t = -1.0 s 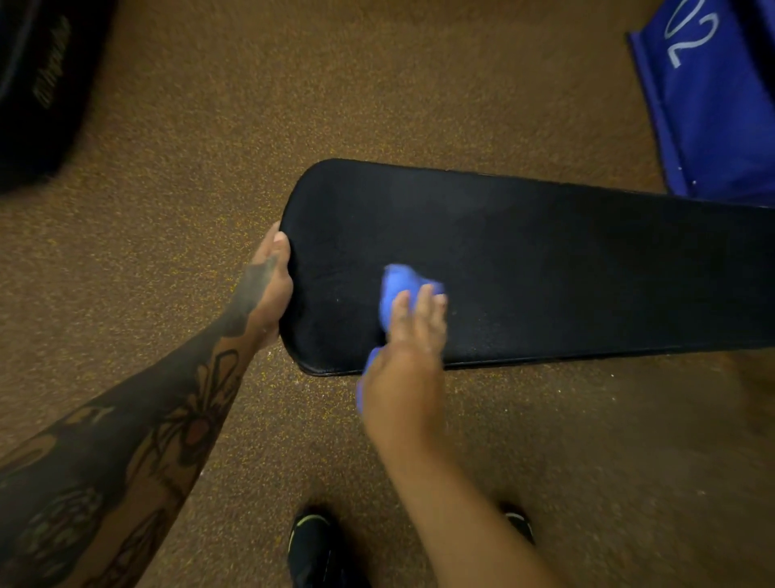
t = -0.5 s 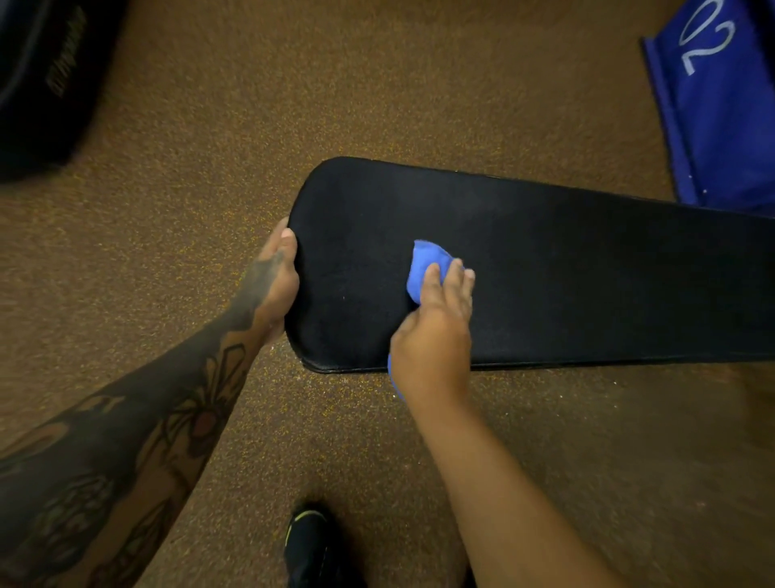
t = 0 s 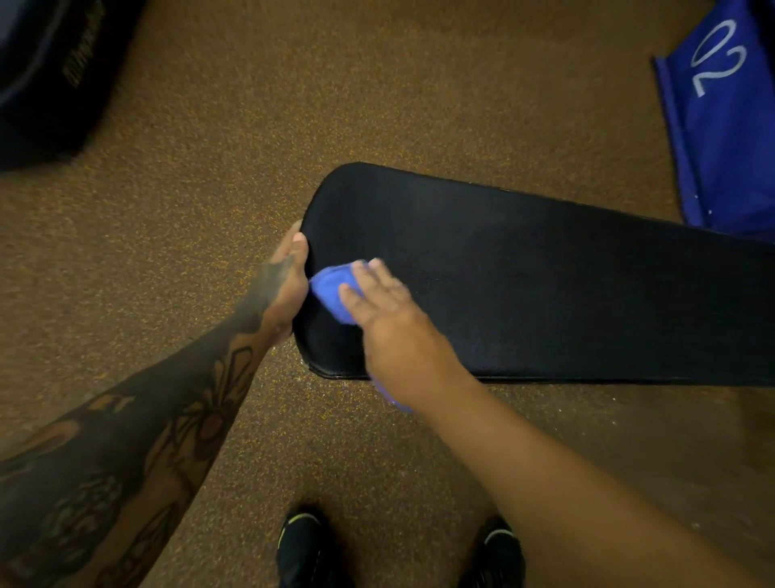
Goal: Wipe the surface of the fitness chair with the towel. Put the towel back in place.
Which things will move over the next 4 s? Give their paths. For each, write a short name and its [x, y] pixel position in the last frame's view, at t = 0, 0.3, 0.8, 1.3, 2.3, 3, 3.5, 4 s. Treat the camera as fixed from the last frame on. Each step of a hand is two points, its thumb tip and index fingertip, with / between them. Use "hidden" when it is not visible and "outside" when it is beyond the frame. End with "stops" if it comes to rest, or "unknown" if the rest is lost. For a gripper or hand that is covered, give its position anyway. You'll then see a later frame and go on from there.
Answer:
blue towel: [357, 318] [360, 310] [392, 239] [383, 273] [422, 244] outside outside outside
left hand: [305, 233]/[323, 225] [302, 236]/[322, 226] [307, 232]/[314, 227] [388, 226]/[351, 205] [376, 185]/[356, 203] [719, 88]/outside outside outside
right hand: [379, 322]/[353, 281] [382, 313]/[352, 273] [398, 240]/[381, 193] [388, 289]/[415, 292] [470, 238]/[485, 244] outside outside outside

